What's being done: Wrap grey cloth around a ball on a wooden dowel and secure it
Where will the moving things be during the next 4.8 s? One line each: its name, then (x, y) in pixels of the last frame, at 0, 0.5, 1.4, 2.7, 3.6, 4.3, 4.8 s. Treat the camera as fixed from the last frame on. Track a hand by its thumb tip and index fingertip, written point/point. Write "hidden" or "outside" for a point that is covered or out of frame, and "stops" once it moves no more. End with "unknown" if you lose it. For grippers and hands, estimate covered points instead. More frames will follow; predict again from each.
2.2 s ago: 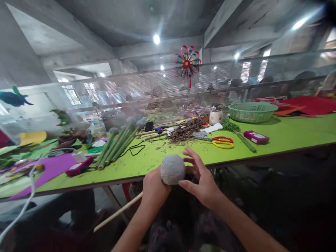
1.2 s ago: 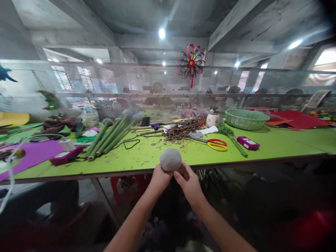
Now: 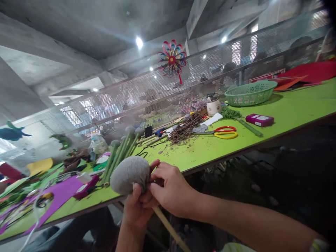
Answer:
grey cloth-covered ball on wooden dowel: (130, 176) (131, 171) (131, 167) (180, 151) (181, 152) (169, 170) (167, 175)
left hand: (137, 183)/(154, 164) (148, 174)/(154, 167) (154, 162)/(157, 167) (185, 167)/(188, 167) (188, 199)/(186, 199) (173, 187)/(188, 183) (177, 191)/(186, 179)
right hand: (151, 185)/(150, 190) (153, 189)/(153, 189) (163, 189)/(156, 186) (178, 168)/(176, 164) (179, 165)/(184, 171) (168, 184)/(171, 188) unknown

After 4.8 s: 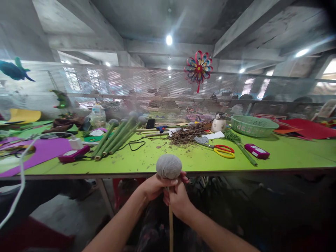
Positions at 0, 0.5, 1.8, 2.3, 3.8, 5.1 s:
grey cloth-covered ball on wooden dowel: (169, 167) (167, 168) (161, 160) (172, 156) (172, 163) (144, 161)
left hand: (177, 185)/(184, 178) (174, 186)/(178, 175) (174, 169)/(173, 174) (179, 163)/(177, 168) (189, 172)/(180, 176) (173, 171)/(157, 184)

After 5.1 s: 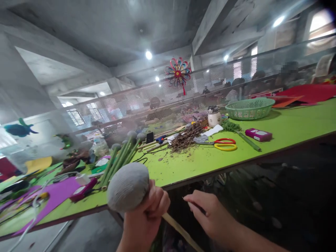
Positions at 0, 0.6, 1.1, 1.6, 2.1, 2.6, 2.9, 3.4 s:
grey cloth-covered ball on wooden dowel: (129, 188) (143, 180) (141, 186) (146, 195) (147, 191) (141, 187) (159, 188) (201, 211)
left hand: (157, 190)/(149, 206) (159, 183)/(162, 190) (154, 189)/(161, 184) unknown
right hand: (192, 203)/(183, 203) (179, 190)/(169, 188) (158, 195)/(159, 196) (168, 203)/(165, 202) (169, 206)/(166, 206) (167, 202)/(163, 205) (191, 206)/(186, 210) (216, 199)/(212, 203)

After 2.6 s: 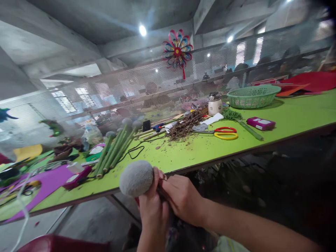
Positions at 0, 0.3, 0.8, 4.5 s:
grey cloth-covered ball on wooden dowel: (136, 178) (157, 179) (202, 202) hidden
left hand: (160, 171)/(160, 179) (169, 182)/(163, 185) (188, 197)/(190, 200) unknown
right hand: (165, 193)/(162, 196) (190, 196)/(185, 199) (216, 189)/(211, 192) (213, 110)/(217, 113)

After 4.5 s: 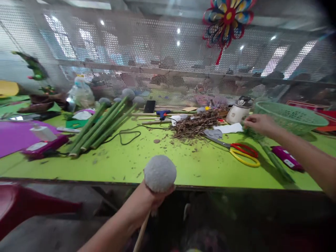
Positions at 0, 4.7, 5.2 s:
grey cloth-covered ball on wooden dowel: hidden (101, 220) (91, 216)
green yarn strand: hidden outside (172, 244)
green yarn bundle: (253, 130) (276, 162) (276, 162)

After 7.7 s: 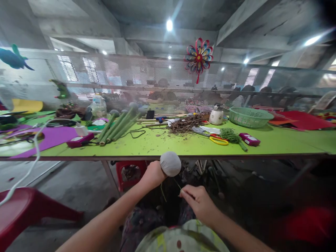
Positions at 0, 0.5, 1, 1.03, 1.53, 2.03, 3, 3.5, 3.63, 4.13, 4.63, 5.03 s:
grey cloth-covered ball on wooden dowel: (171, 164) (177, 168) (179, 171) (180, 170) (192, 199) (174, 179) (184, 190) (175, 177) (173, 174) (159, 158) (157, 160) (144, 160)
green yarn strand: (177, 185) (177, 184) (176, 184) (176, 183) (188, 175) (176, 208) (194, 178) (174, 208) (182, 189) (180, 186) (180, 183) (186, 174)
left hand: (169, 172)/(169, 171) (166, 169)/(166, 170) (169, 171)/(170, 172) (170, 171)/(170, 173) (175, 190)/(176, 191) (176, 186)/(179, 185) (188, 209)/(190, 190) unknown
right hand: (181, 193)/(181, 202) (176, 196)/(170, 206) (177, 184)/(177, 196) (177, 182)/(178, 194) (183, 157)/(187, 165) (185, 173)/(188, 180) (179, 154)/(181, 158) (183, 189)/(189, 200) (190, 202)/(198, 213) (203, 224)/(199, 234) (205, 197)/(201, 204) (238, 168)/(234, 172)

